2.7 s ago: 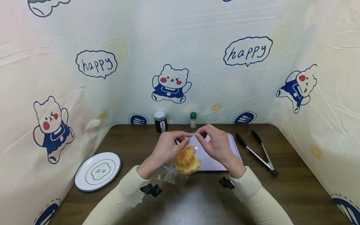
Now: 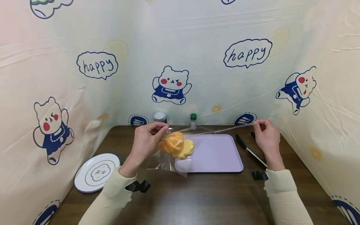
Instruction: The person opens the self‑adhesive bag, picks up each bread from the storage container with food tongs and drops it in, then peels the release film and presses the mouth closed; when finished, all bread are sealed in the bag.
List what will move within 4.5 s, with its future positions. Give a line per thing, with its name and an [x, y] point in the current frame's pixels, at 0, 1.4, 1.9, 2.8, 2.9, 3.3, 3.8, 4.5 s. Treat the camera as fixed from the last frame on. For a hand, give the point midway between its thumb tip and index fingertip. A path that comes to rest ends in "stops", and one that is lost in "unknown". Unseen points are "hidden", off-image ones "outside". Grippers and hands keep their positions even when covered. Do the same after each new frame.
clear plastic bag with two breads: [176, 149] [167, 150] [167, 150] [169, 150] [169, 150] [170, 151] [172, 150] [176, 150]
thin clear release film strip: [235, 126] [252, 157] stops
right hand: [252, 123] [254, 148] [256, 144] [255, 138] [254, 137] [254, 137] [233, 137] [197, 144]

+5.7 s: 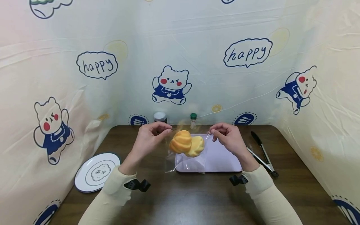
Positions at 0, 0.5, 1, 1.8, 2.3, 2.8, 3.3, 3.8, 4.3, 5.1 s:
clear plastic bag with two breads: [187, 147] [189, 148] [190, 150] [191, 150] [192, 150] [191, 148] [198, 150] [201, 153] [201, 158] [199, 160]
left hand: [165, 131] [163, 131] [162, 131] [162, 137] [165, 138] [164, 138] [173, 143] [188, 139] [196, 144] [191, 147]
right hand: [206, 131] [208, 129] [209, 130] [212, 134] [213, 132] [209, 133] [207, 132] [202, 135] [199, 139] [200, 137]

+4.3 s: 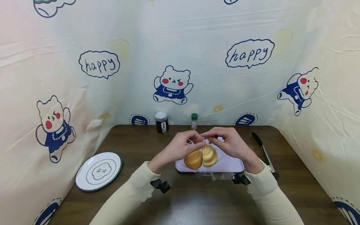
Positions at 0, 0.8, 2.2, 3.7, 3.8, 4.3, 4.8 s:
clear plastic bag with two breads: [202, 158] [201, 160] [205, 149] [162, 158] [160, 159] [158, 161] [155, 157]
left hand: [198, 144] [193, 147] [174, 144] [146, 140] [144, 140] [144, 142] [144, 145]
right hand: [200, 139] [202, 137] [215, 128] [206, 136] stops

